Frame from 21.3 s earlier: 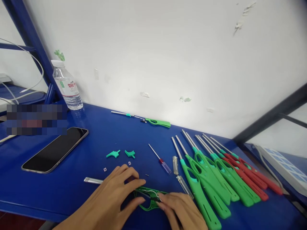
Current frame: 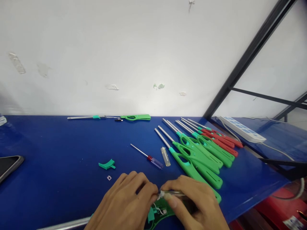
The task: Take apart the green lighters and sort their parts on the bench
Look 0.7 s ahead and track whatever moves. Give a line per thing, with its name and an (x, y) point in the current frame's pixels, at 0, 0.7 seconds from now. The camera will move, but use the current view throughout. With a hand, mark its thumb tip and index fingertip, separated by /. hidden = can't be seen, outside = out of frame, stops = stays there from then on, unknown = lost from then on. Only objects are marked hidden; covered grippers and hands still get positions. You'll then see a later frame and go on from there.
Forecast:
left hand: (146, 192)/(152, 199) (136, 199)/(147, 199)
right hand: (167, 194)/(162, 193) (163, 197)/(159, 184)

